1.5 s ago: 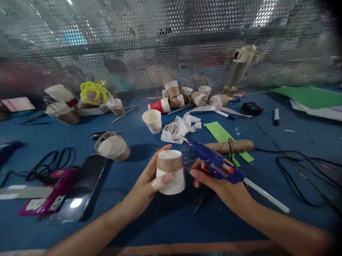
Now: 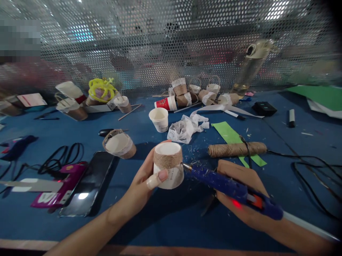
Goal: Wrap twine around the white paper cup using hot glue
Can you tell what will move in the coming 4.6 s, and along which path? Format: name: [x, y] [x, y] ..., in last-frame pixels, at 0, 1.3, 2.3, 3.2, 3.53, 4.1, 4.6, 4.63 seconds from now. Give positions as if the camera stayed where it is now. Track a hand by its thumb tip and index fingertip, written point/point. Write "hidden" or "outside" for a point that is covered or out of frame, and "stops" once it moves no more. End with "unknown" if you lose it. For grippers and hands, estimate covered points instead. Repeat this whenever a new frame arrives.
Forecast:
white paper cup partly wrapped in twine: [168, 165] [169, 167] [179, 170] [184, 177] [184, 177] [172, 170] [169, 169] [168, 169]
blue hot glue gun: [235, 190] [231, 179] [233, 166] [227, 161] [226, 163] [232, 167] [236, 186] [235, 186]
left hand: [163, 169]/[167, 143] [162, 166]/[171, 147] [178, 172]/[180, 151] [182, 180]/[187, 157] [184, 187]/[188, 153] [164, 165]/[178, 146] [167, 173]/[176, 155] [167, 172]/[175, 155]
right hand: [215, 188]/[230, 194] [215, 181]/[225, 191] [202, 173]/[207, 172] [201, 171]/[207, 176] [202, 173]/[203, 174] [208, 169]/[210, 168] [211, 181]/[220, 193] [211, 182]/[220, 193]

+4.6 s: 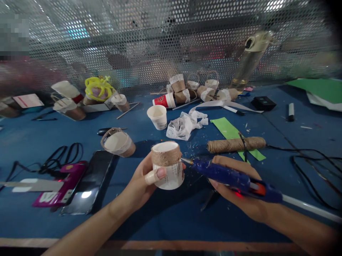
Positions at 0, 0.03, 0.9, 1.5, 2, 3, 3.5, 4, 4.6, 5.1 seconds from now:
white paper cup partly wrapped in twine: [168, 166] [167, 166] [166, 164] [174, 166] [175, 167] [179, 170] [182, 173] [184, 176] [190, 175] [195, 165]
blue hot glue gun: [234, 180] [234, 180] [233, 182] [235, 160] [229, 157] [225, 156] [223, 157] [220, 158] [218, 156] [225, 151]
left hand: [166, 169]/[174, 152] [165, 169]/[174, 151] [164, 169]/[171, 146] [170, 164]/[177, 146] [182, 176]/[179, 151] [180, 179]/[185, 157] [180, 182]/[188, 161] [184, 187]/[191, 162] [193, 193]/[191, 153] [180, 169]/[181, 159]
right hand: [210, 176]/[218, 187] [210, 177]/[218, 188] [213, 181]/[224, 189] [204, 170]/[206, 155] [203, 162]/[208, 162] [203, 163]/[212, 165] [200, 165]/[206, 165] [201, 169]/[205, 165] [203, 163]/[196, 158] [208, 155]/[202, 150]

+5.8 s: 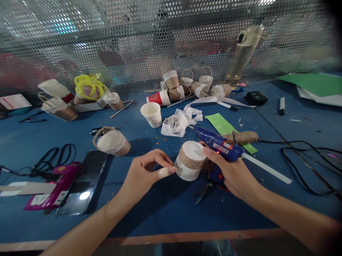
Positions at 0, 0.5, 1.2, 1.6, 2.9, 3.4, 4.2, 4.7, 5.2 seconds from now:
white paper cup partly wrapped in twine: [190, 161] [191, 159] [190, 161] [190, 161] [184, 166] [176, 158] [162, 152] [165, 151] [161, 158]
blue hot glue gun: [219, 146] [222, 144] [219, 145] [220, 146] [214, 156] [217, 155] [222, 143] [264, 155] [238, 161]
spool of jute twine: [232, 139] [232, 139] [232, 139] [232, 139] [232, 139] [232, 139] [226, 138] [217, 136] [217, 136]
left hand: [177, 170]/[170, 172] [157, 150]/[165, 146] [168, 158]/[162, 157] [171, 162]/[170, 162] [183, 184]/[170, 159] [171, 165]/[168, 138] [159, 164]/[155, 133] [162, 162]/[162, 135] [162, 176]/[156, 135]
right hand: [203, 150]/[198, 145] [205, 149]/[200, 145] [205, 149]/[199, 145] [204, 151]/[197, 147] [192, 169]/[193, 150] [190, 169]/[193, 153] [203, 150]/[209, 148] [215, 161]/[224, 160] [210, 161]/[217, 163]

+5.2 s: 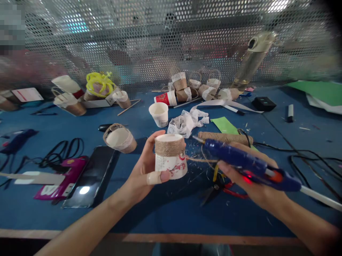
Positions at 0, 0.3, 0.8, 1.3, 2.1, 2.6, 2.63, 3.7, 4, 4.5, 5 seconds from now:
white paper cup partly wrapped in twine: [170, 156] [170, 156] [170, 155] [170, 156] [171, 157] [172, 158] [172, 158] [175, 157] [179, 159] [182, 161] [183, 161]
blue hot glue gun: [248, 165] [240, 182] [237, 186] [237, 189] [236, 187] [235, 186] [235, 186] [277, 148] [233, 164] [223, 166] [227, 166]
left hand: [172, 174]/[166, 134] [173, 177]/[164, 132] [178, 174]/[163, 134] [177, 174]/[163, 135] [173, 172]/[165, 133] [173, 170]/[169, 135] [173, 170]/[169, 135] [179, 166]/[173, 137] [186, 172]/[174, 139] [190, 177]/[178, 141] [191, 178]/[179, 142]
right hand: [219, 163]/[225, 166] [218, 178]/[228, 185] [219, 178]/[232, 185] [219, 182]/[234, 186] [219, 183]/[236, 185] [217, 186]/[235, 188] [218, 185]/[236, 187] [237, 144]/[242, 150] [200, 179]/[212, 162] [198, 180]/[208, 168] [202, 170]/[209, 168]

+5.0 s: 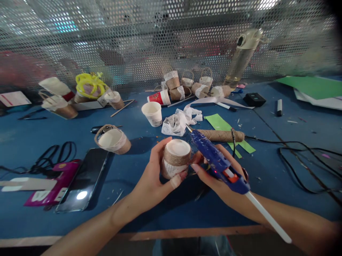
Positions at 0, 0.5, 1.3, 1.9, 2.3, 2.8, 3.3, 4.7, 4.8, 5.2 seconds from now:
white paper cup partly wrapped in twine: [176, 159] [177, 162] [178, 163] [176, 163] [177, 164] [177, 165] [178, 164] [165, 160] stops
blue hot glue gun: [218, 161] [220, 156] [217, 153] [214, 154] [215, 154] [215, 154] [212, 153] [226, 162] [227, 170] [228, 179]
left hand: [184, 175]/[171, 141] [182, 174]/[173, 141] [182, 174]/[175, 143] [179, 171]/[175, 143] [181, 172]/[177, 144] [180, 174]/[177, 144] [184, 175]/[176, 143] [157, 161]/[170, 142] [157, 161]/[170, 140] [159, 161]/[165, 137]
right hand: [194, 167]/[201, 164] [194, 162]/[201, 160] [193, 161]/[203, 159] [193, 160]/[202, 159] [194, 160]/[202, 160] [196, 157]/[203, 159] [194, 160]/[199, 158] [202, 165]/[214, 168] [203, 171]/[216, 175] [206, 176]/[221, 181]

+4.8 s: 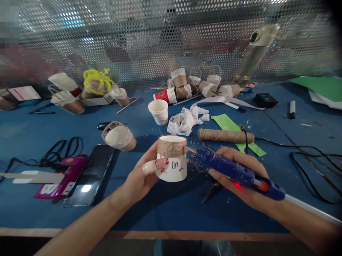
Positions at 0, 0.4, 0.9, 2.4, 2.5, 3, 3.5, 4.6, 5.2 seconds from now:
white paper cup partly wrapped in twine: [172, 159] [171, 157] [171, 156] [169, 156] [169, 156] [170, 156] [171, 156] [182, 160] [183, 162]
blue hot glue gun: [238, 174] [239, 183] [239, 189] [235, 184] [235, 183] [234, 185] [239, 166] [229, 156] [226, 157]
left hand: [165, 160]/[178, 139] [167, 160]/[173, 136] [167, 164]/[168, 134] [167, 164]/[167, 143] [166, 163]/[168, 142] [167, 160]/[173, 142] [168, 160]/[172, 140] [189, 167]/[183, 145] [187, 171]/[183, 148]
right hand: [211, 173]/[226, 177] [214, 177]/[232, 184] [219, 174]/[235, 184] [220, 169]/[235, 182] [219, 170]/[234, 181] [219, 179]/[235, 183] [217, 166]/[229, 173] [202, 161]/[208, 163] [200, 163]/[210, 162]

